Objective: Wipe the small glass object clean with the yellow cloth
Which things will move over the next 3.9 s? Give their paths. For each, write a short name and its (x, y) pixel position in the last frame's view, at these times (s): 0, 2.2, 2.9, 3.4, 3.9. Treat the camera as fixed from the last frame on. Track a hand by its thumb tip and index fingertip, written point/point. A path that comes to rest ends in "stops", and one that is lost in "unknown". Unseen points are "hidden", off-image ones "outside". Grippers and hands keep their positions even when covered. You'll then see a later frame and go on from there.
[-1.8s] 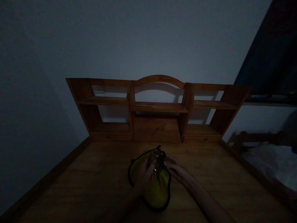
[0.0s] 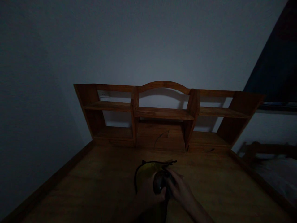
small round glass object: (159, 182) (161, 180) (161, 173) (164, 179) (163, 180)
yellow cloth with dark trim: (151, 186) (158, 185) (158, 183) (158, 180) (159, 176)
left hand: (164, 189)/(163, 174) (168, 187)/(164, 179) (162, 181)/(161, 169) (168, 194)/(161, 170) (167, 189)/(163, 177)
right hand: (168, 180)/(164, 169) (173, 179)/(166, 168) (169, 173)/(166, 165) (173, 177)/(168, 166) (174, 179)/(166, 169)

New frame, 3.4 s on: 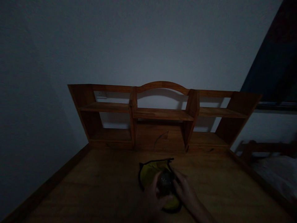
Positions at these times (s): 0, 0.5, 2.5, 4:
small round glass object: (165, 182) (164, 183) hidden (164, 169)
left hand: (169, 197)/(161, 173) (169, 192)/(164, 179) unknown
right hand: (174, 179)/(169, 168) (176, 182)/(167, 171) (171, 175)/(168, 166) (180, 165)/(173, 165)

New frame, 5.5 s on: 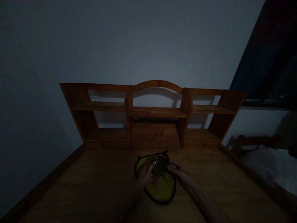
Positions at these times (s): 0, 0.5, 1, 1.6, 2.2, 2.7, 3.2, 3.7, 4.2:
small round glass object: (160, 166) (159, 167) (159, 167) (159, 167) (159, 167) (159, 167) (161, 167) (162, 171) (161, 173)

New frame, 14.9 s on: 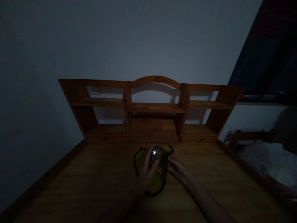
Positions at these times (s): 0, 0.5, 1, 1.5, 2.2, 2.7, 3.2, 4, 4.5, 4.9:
yellow cloth with dark trim: (153, 170) (152, 172) (152, 175) (153, 176) (153, 177) (153, 178) (151, 176) (152, 174) stops
left hand: (157, 160)/(153, 147) (152, 158)/(152, 149) (151, 158)/(152, 150) (153, 159)/(154, 150) (153, 158)/(153, 150) (152, 159)/(154, 150) (153, 159)/(153, 150) (154, 160)/(153, 149) (156, 162)/(153, 149) (160, 165)/(157, 150)
right hand: (168, 158)/(166, 156) (167, 161)/(165, 160) (165, 161)/(166, 162) (166, 163)/(165, 161) (166, 162)/(167, 162) (165, 163)/(166, 162) (166, 163)/(165, 161) (166, 160)/(165, 156) stops

